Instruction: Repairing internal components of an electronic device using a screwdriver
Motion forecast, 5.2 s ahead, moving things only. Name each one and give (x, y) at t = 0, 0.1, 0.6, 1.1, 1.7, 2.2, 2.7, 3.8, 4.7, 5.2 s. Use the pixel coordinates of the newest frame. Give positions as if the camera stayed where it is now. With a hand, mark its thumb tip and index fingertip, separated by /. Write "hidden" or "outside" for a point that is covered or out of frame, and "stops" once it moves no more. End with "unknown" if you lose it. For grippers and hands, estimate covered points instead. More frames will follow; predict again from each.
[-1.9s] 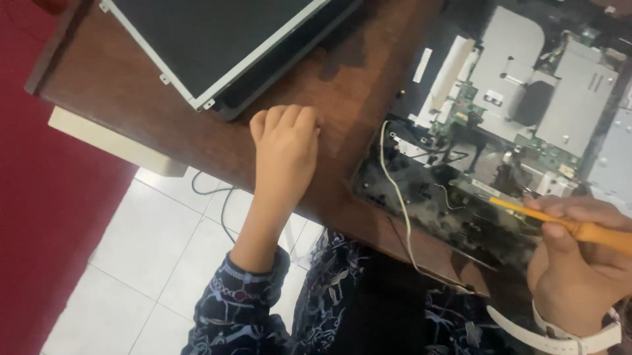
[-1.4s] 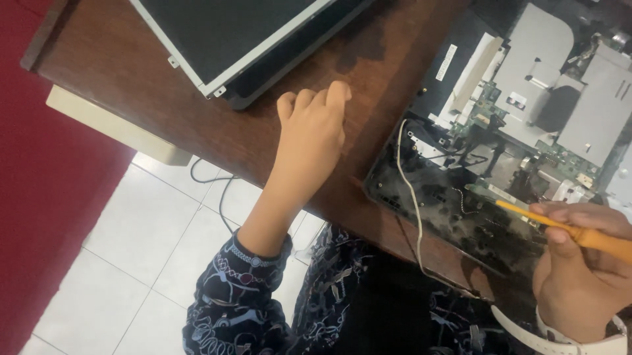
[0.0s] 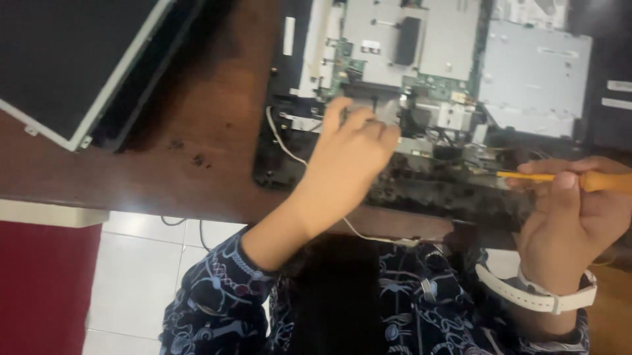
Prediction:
orange screwdriver with red cap: (597, 181) (607, 189) (608, 206) (628, 208) outside outside (631, 247) outside (454, 14) (458, 9)
small narrow circuit board: (414, 146) (411, 143) (429, 148) (460, 212) outside outside outside hidden hidden hidden
open black computer chassis: (464, 74) (464, 74) (464, 74) (464, 74) (464, 74) (464, 74) (430, 85) (473, 81) (494, 33) (494, 33)
left hand: (356, 156)/(384, 142) (352, 147)/(389, 136) (406, 158)/(415, 149) (480, 232)/(495, 209) (498, 192)/(496, 174) unknown
right hand: (564, 172)/(556, 190) (580, 178)/(587, 175) (551, 195)/(550, 199) (538, 207)/(568, 217) outside outside (589, 245)/(608, 225) (559, 42)/(554, 92) (432, 51)/outside (454, 28)/(433, 64)

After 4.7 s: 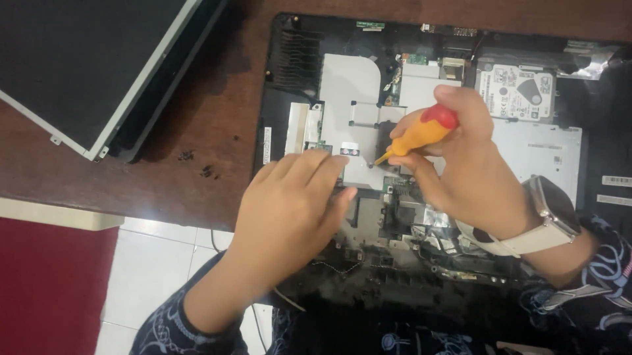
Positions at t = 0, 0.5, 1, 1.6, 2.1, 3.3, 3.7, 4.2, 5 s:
orange screwdriver with red cap: (417, 136) (416, 141) (416, 147) (383, 134) (393, 132) (401, 156) (387, 158) (394, 153) (383, 146)
left hand: (350, 190)/(342, 161) (396, 169)/(465, 125) (424, 161)/(457, 126) (422, 167)/(397, 119) (412, 164)/(385, 124) (418, 186)/(380, 170) (406, 184)/(433, 138) (418, 186)/(386, 149) (418, 164)/(372, 143)
right hand: (401, 160)/(433, 97) (413, 162)/(401, 176) (414, 128)/(409, 157) (393, 154)/(373, 160) (474, 112)/(450, 89) (382, 152)/(394, 156) (368, 157)/(372, 159) (373, 176)/(376, 166) (378, 156)/(388, 162)

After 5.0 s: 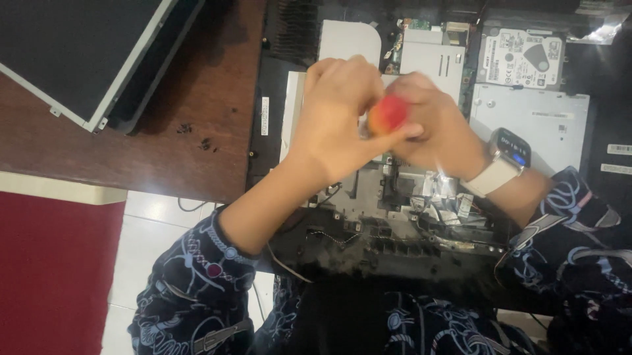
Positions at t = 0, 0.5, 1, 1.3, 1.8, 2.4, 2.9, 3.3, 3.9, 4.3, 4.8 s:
orange screwdriver with red cap: (386, 116) (413, 108) (424, 111) (416, 142) (414, 82) (424, 99) (415, 102) (413, 105) (398, 93) (403, 90) (425, 106)
left hand: (422, 132)/(374, 111) (415, 137)/(409, 105) (397, 125)/(435, 95) (410, 151)/(415, 128) (388, 98)/(415, 68) (398, 122)/(428, 107) (425, 135)/(397, 103) (422, 134)/(413, 87) (412, 116)/(400, 96) (396, 119)/(418, 81) (418, 135)/(438, 91)
right hand: (381, 129)/(391, 135) (383, 130)/(379, 127) (385, 133)/(385, 137) (369, 131)/(380, 134) (391, 122)/(383, 137) (386, 125)/(388, 137) (381, 127)/(379, 130) (388, 133)/(377, 121) (388, 125)/(381, 135) stops

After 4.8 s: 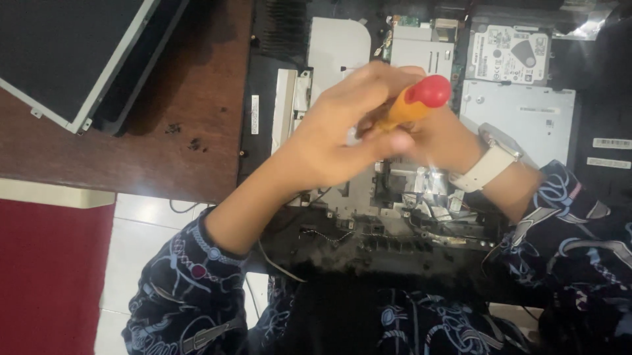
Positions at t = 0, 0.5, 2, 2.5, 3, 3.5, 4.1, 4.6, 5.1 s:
orange screwdriver with red cap: (414, 104) (380, 95) (403, 87) (391, 92) (415, 112) (397, 87) (403, 104) (393, 89) (387, 109)
left hand: (407, 132)/(426, 88) (409, 123)/(374, 98) (392, 102)/(397, 86) (403, 123)/(388, 84) (404, 127)/(381, 123) (402, 107)/(358, 111) (409, 132)/(389, 97) (389, 112)/(414, 57) (415, 139)/(393, 99)
right hand: (366, 127)/(369, 133) (371, 121)/(367, 134) (389, 118)/(363, 119) (367, 136)/(367, 132) (374, 118)/(375, 123) (371, 124)/(365, 126) (383, 129)/(384, 133) (379, 118)/(380, 132) (375, 135)/(368, 138)

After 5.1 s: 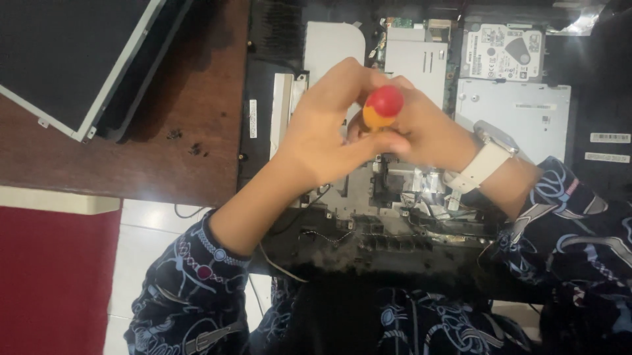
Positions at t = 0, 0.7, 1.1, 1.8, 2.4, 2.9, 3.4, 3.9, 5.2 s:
orange screwdriver with red cap: (380, 109) (395, 86) (391, 92) (404, 85) (372, 82) (398, 86) (374, 93) (384, 97) (409, 79)
left hand: (405, 138)/(385, 100) (391, 120)/(394, 102) (405, 123)/(374, 90) (386, 115)/(400, 88) (390, 105)/(372, 91) (377, 110)/(385, 119) (399, 116)/(353, 104) (377, 116)/(388, 95) (407, 110)/(408, 104)
right hand: (371, 136)/(364, 139) (372, 127)/(362, 135) (371, 126)/(353, 133) (368, 123)/(368, 132) (368, 120)/(348, 127) (372, 122)/(366, 127) (377, 120)/(356, 132) (378, 122)/(366, 129) (388, 124)/(394, 127)

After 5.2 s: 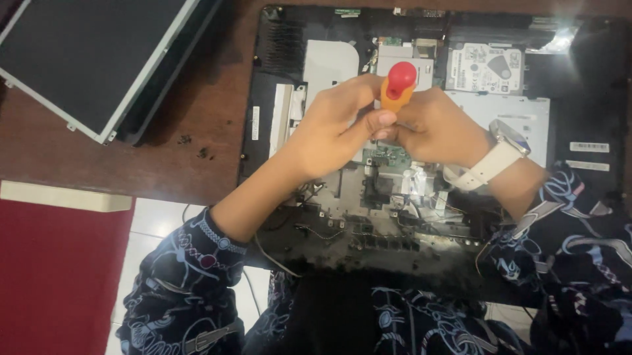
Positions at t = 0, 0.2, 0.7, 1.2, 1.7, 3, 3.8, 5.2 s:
orange screwdriver with red cap: (396, 89) (398, 87) (406, 96) (399, 115) (406, 103) (404, 97) (413, 104) (393, 100)
left hand: (388, 111)/(394, 109) (389, 111)/(380, 117) (408, 125)/(437, 70) (421, 116)/(398, 108) (415, 126)/(405, 99) (400, 126)/(419, 86) (399, 120)/(419, 116) (401, 125)/(401, 81)
right hand: (381, 131)/(387, 133) (376, 132)/(381, 132) (396, 130)/(391, 141) (404, 132)/(410, 139) (385, 135)/(377, 129) (381, 132)/(375, 137) (380, 138)/(370, 134) (374, 128)/(392, 141)

